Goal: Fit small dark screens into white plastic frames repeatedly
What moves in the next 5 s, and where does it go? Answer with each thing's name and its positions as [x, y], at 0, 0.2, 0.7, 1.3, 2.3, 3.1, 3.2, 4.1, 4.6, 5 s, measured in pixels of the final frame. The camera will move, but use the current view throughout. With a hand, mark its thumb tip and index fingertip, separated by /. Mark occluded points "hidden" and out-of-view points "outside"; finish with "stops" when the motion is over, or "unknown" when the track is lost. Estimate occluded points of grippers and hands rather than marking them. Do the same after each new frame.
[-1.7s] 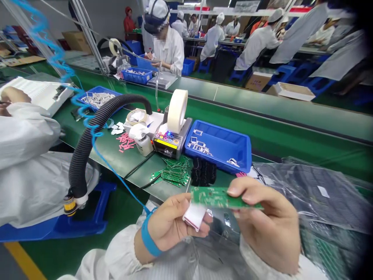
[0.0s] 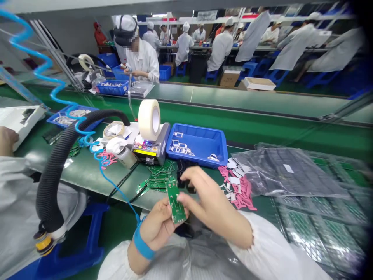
green circuit board: [175, 201] [195, 181] [238, 117] [252, 139] stops
white plastic frame: hidden hidden [212, 158] [208, 158] [175, 248] [137, 227] [116, 225] [104, 219] [163, 243] [188, 262]
small dark screen: hidden hidden hidden hidden hidden hidden hidden hidden [177, 234] [200, 234]
left hand: [174, 208]/[180, 201] [185, 194]/[183, 187] [169, 188]/[167, 185] [170, 195]/[169, 191] [167, 224]/[183, 236] [131, 226]/[135, 214] [110, 227]/[114, 214] [100, 219]/[105, 211] [153, 243]/[169, 238] [193, 279]/[206, 258]
right hand: [177, 195]/[175, 185] [182, 205]/[183, 198] [231, 129]/[233, 126] [209, 157]/[210, 153] [168, 243]/[169, 243] [197, 181]/[198, 182] [191, 177]/[191, 175] [92, 255]/[83, 259] [178, 223]/[169, 226] [210, 220]/[208, 228]

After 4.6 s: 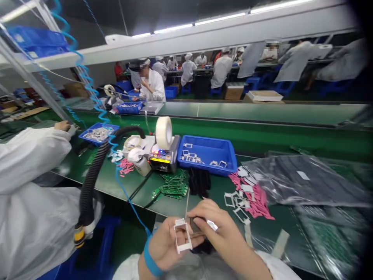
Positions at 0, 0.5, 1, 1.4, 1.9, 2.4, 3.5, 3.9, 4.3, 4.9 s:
white plastic frame: [182, 236] [206, 247] [203, 248] [195, 234] [186, 220] [188, 228] [199, 253] [173, 211] [183, 226] [190, 219]
small dark screen: [195, 224] [214, 221] [215, 225] [202, 213] [194, 207] [202, 218] [202, 223] [184, 201] [192, 208] [189, 215]
left hand: [175, 227]/[188, 228] [210, 247]/[221, 239] [207, 247]/[214, 242] unknown
right hand: [195, 216]/[187, 219] [222, 212]/[221, 219] [219, 214]/[220, 219] [206, 222]/[212, 224] [208, 218]/[204, 207] [202, 232]/[199, 212] [205, 211]/[204, 218] [205, 217]/[208, 228] [204, 222]/[198, 203] [198, 214]/[192, 204]

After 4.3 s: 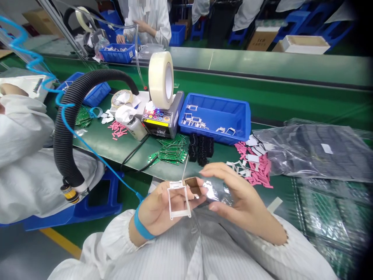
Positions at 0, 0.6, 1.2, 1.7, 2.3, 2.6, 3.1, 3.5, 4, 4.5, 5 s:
white plastic frame: [179, 200] [188, 191] [186, 183] [199, 186] [204, 191] [196, 195] [187, 183] [177, 187] [184, 195] [190, 171] [189, 151]
small dark screen: [193, 187] [188, 191] [186, 183] [199, 186] [204, 191] [196, 195] [187, 183] [177, 187] [184, 195] [190, 171] [189, 151]
white backing plate: hidden hidden hidden hidden [212, 175] [203, 174] [196, 173] [193, 181] [203, 192] [204, 197] [214, 187]
left hand: [168, 186]/[193, 192] [181, 188]/[199, 189] [181, 180]/[191, 172] [192, 182]/[201, 176] [197, 190]/[214, 182] [188, 195]/[205, 186] [178, 178]/[192, 174] [165, 178]/[184, 181] [173, 186]/[195, 187] [181, 168]/[189, 161] [181, 148]/[189, 145]
right hand: [204, 198]/[200, 177] [199, 190]/[193, 180] [179, 220]/[186, 170] [253, 155]/[257, 154] [214, 173]/[212, 165] [206, 172]/[199, 163] [208, 175]/[203, 178] [209, 183]/[204, 176] [210, 197]/[195, 182] [209, 166]/[199, 160] [221, 168]/[214, 167]

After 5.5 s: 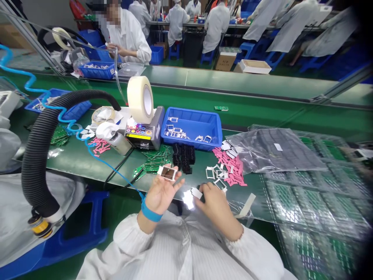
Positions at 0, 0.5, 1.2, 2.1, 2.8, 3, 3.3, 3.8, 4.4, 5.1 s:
white plastic frame: [167, 173] [179, 190] [183, 190] [179, 187] [168, 183] [168, 184] [170, 189] [142, 209] [68, 226] [121, 190]
small dark screen: [167, 173] hidden hidden hidden hidden hidden hidden hidden hidden [121, 189]
white backing plate: [196, 193] [182, 190] [184, 189] [178, 185] [167, 182] [168, 184] [170, 189] [142, 210] hidden hidden
pink connector strip: hidden hidden [244, 185] [192, 187] [171, 189] [173, 189] [178, 193] hidden hidden hidden
left hand: [162, 175]/[168, 166] [180, 198]/[181, 183] [174, 185]/[184, 180] [171, 178]/[184, 181] [163, 180]/[172, 176] [162, 182]/[169, 175] [166, 190]/[168, 172] [138, 215]/[142, 204] [60, 230]/[61, 218] [119, 193]/[116, 184]
right hand: [199, 196]/[200, 194] [187, 197]/[179, 191] [245, 184]/[246, 186] [200, 186]/[196, 190] [176, 193]/[171, 190] [175, 195]/[173, 183] [176, 195]/[175, 190] [146, 215]/[144, 205] [148, 146]/[147, 148] [135, 160]/[139, 163]

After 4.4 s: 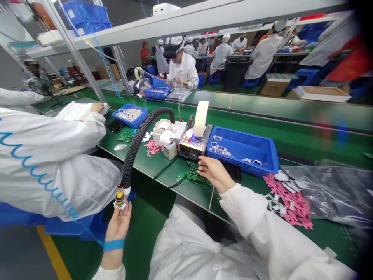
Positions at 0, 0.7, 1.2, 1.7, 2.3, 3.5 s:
white plastic frame: [121, 205] [171, 188] [209, 191] [210, 191] [210, 191] [181, 193]
small dark screen: hidden [171, 187] [209, 191] [210, 190] [210, 191] hidden
piece of clear tape: hidden [192, 165] [226, 186] [231, 165] [235, 157] [198, 161]
left hand: [117, 206]/[117, 196] [169, 189]/[169, 181] [207, 191]/[209, 185] [205, 186]/[210, 182] [205, 186]/[216, 186] [177, 194]/[183, 181]
right hand: [199, 156]/[196, 158] [195, 163]/[197, 167] [213, 197]/[215, 205] [226, 197]/[235, 170] [207, 201]/[222, 166] [187, 203]/[195, 166]

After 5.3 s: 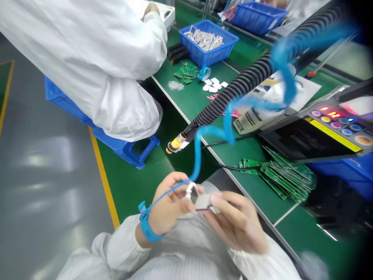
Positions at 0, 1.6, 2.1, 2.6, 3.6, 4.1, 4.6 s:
white plastic frame: [192, 193] [202, 190] outside hidden hidden outside hidden
piece of clear tape: [203, 201] [213, 195] outside hidden hidden hidden hidden
left hand: [194, 208]/[186, 183] [208, 204]/[193, 181] outside/[283, 249] unknown
right hand: [202, 200]/[220, 198] [210, 198]/[236, 195] unknown

